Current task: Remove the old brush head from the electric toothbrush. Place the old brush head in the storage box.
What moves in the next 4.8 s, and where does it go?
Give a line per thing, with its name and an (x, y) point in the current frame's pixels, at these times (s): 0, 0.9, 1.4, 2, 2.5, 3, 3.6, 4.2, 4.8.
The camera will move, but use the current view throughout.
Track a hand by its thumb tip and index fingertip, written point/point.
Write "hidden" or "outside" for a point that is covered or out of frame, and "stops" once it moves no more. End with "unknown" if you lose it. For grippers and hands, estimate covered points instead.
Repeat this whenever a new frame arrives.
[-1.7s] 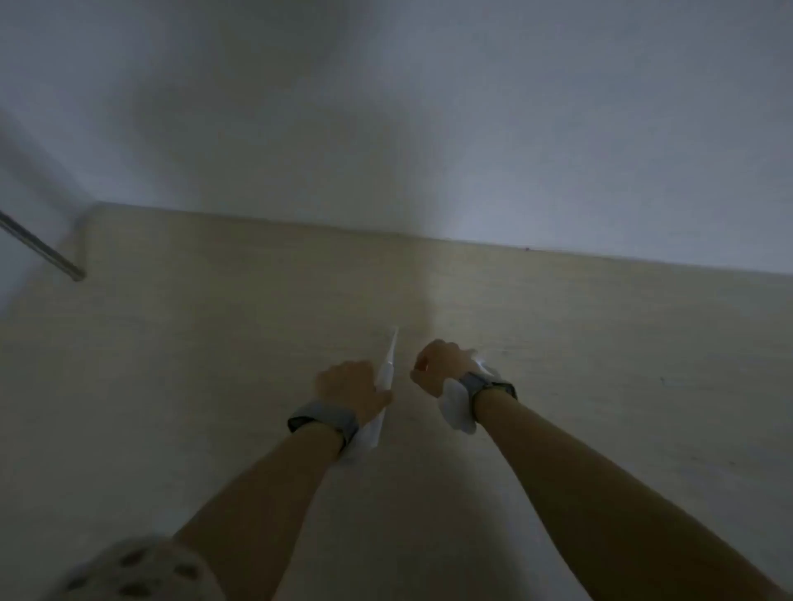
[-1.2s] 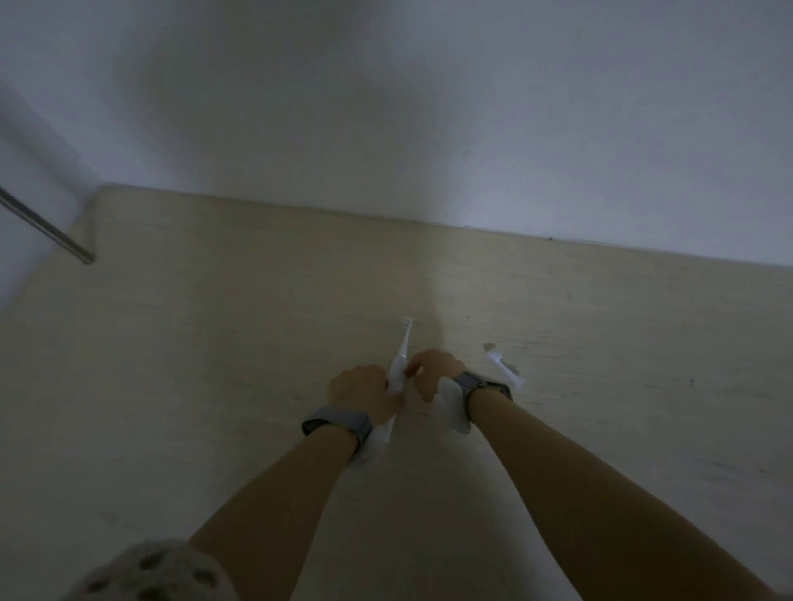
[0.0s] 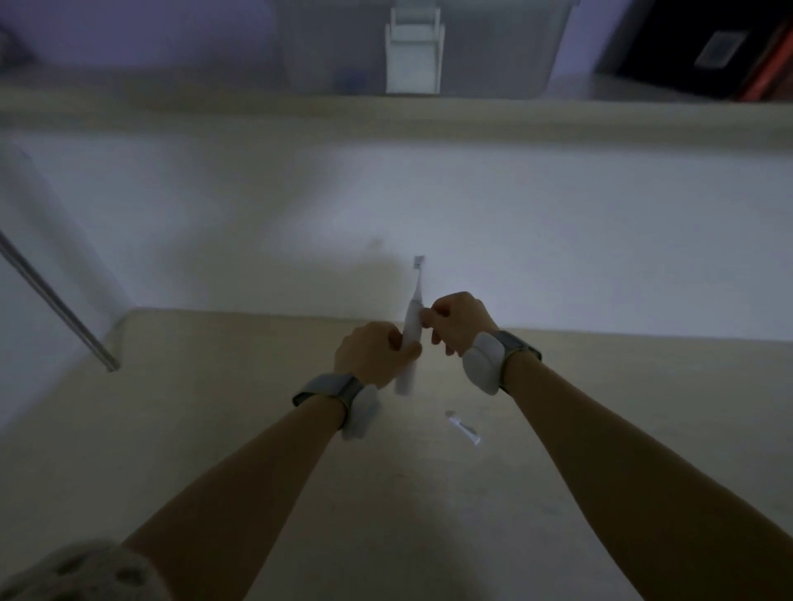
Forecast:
white electric toothbrush handle: (410, 346) (446, 302) (452, 306) (453, 310) (455, 313) (450, 315) (460, 247) (443, 229) (453, 241)
white brush head with pale bristles: (418, 276) (452, 200) (463, 199) (461, 204) (457, 205) (460, 197) outside outside hidden
left hand: (418, 340)/(400, 358) (449, 297)/(446, 308) (463, 298)/(455, 305) (468, 303)/(449, 303) (461, 300)/(469, 299) (458, 302)/(458, 301) (475, 238)/(467, 244) (456, 217)/(448, 225) (465, 231)/(459, 239)
right hand: (424, 312)/(427, 330) (448, 197)/(446, 233) (449, 201)/(462, 235) (452, 204)/(447, 234) (454, 207)/(446, 234) (451, 197)/(445, 223) (476, 13)/(483, 5) outside outside

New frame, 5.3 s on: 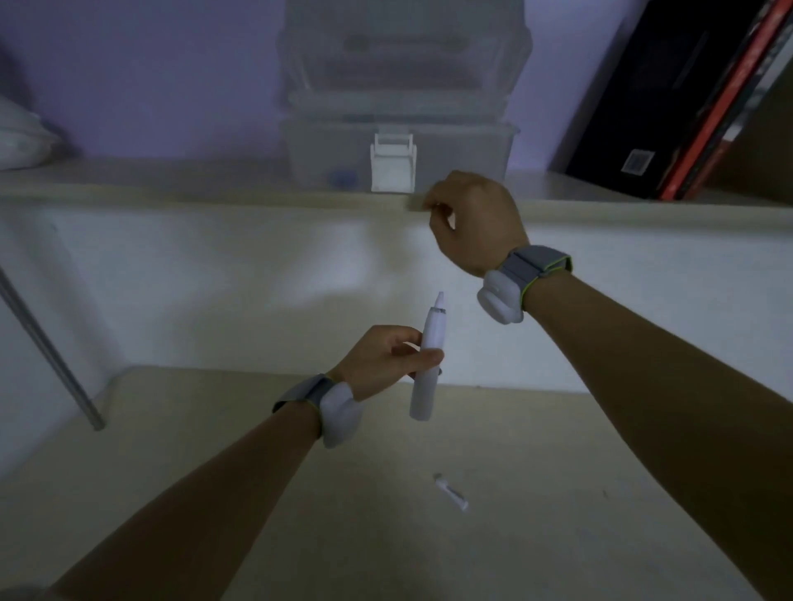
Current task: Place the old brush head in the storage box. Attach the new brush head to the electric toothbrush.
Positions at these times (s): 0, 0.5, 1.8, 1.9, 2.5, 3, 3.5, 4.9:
white electric toothbrush handle: (429, 363) (418, 431) (399, 490) (401, 487) (413, 430) (411, 388) (411, 377) (410, 379)
white brush head with blue bristles: (452, 492) (452, 492) (446, 482) (446, 473) (424, 362) (428, 283) (427, 275) (419, 289)
left hand: (440, 352)/(437, 356) (428, 420)/(423, 422) (407, 478)/(404, 483) (408, 475)/(407, 480) (423, 420)/(420, 419) (420, 378)/(416, 377) (418, 367)/(414, 368) (418, 368)/(417, 367)
right hand: (441, 206)/(429, 205) (446, 358)/(433, 360) (460, 488)/(460, 492) (458, 479)/(460, 484) (432, 370)/(427, 377) (428, 298)/(420, 300) (420, 286)/(415, 292) (414, 292)/(401, 300)

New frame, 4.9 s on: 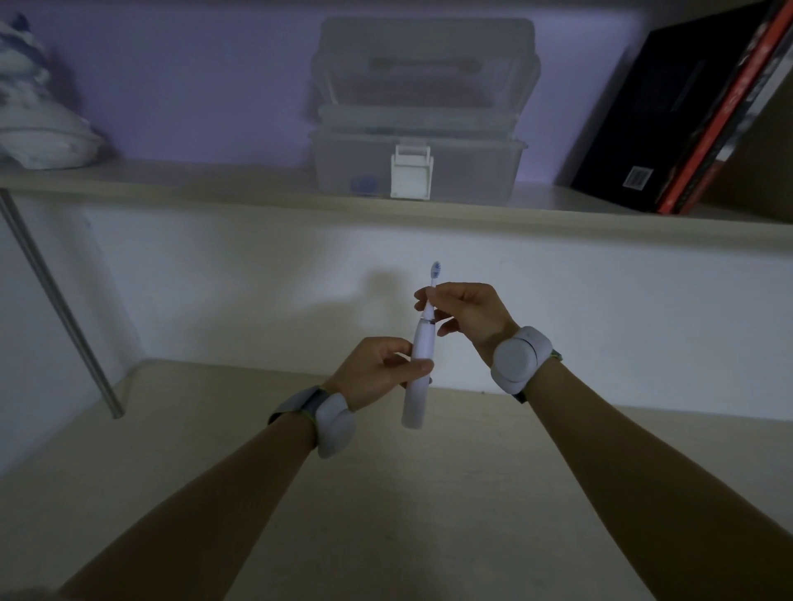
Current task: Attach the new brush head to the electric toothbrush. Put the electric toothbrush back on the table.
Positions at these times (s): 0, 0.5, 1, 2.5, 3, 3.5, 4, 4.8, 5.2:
white electric toothbrush handle: (420, 373) (418, 372) (419, 373) (425, 372) (425, 375) (418, 394) (409, 435) (397, 503) (392, 515)
white brush head with blue bristles: (432, 288) (429, 288) (431, 290) (438, 287) (435, 292) (425, 314) (415, 366) (400, 441) (395, 457)
left hand: (428, 362)/(427, 362) (427, 361)/(423, 362) (428, 361)/(421, 361) (436, 360)/(426, 367) (434, 364)/(428, 367) (433, 390)/(425, 383) (421, 436)/(409, 434) (407, 504)/(391, 497) (402, 519)/(385, 519)
right hand: (427, 292)/(414, 299) (420, 294)/(424, 310) (425, 288)/(418, 302) (428, 297)/(420, 310) (425, 302)/(418, 315) (408, 325)/(417, 341) (402, 373)/(410, 389) (394, 463)/(400, 466) (401, 493)/(400, 485)

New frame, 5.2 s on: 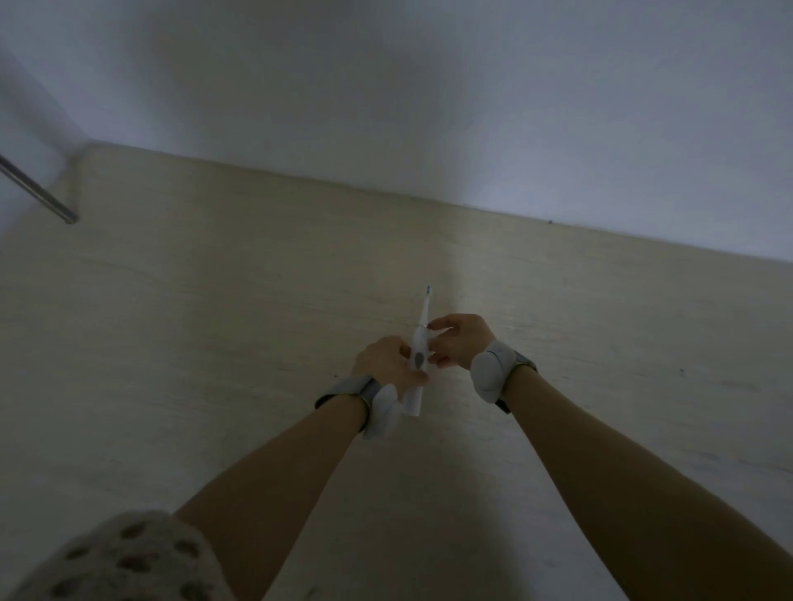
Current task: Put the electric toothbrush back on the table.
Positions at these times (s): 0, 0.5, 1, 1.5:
left hand: (430, 376)/(409, 374) (422, 376)/(407, 381) (427, 374)/(407, 373) (419, 369)/(394, 348)

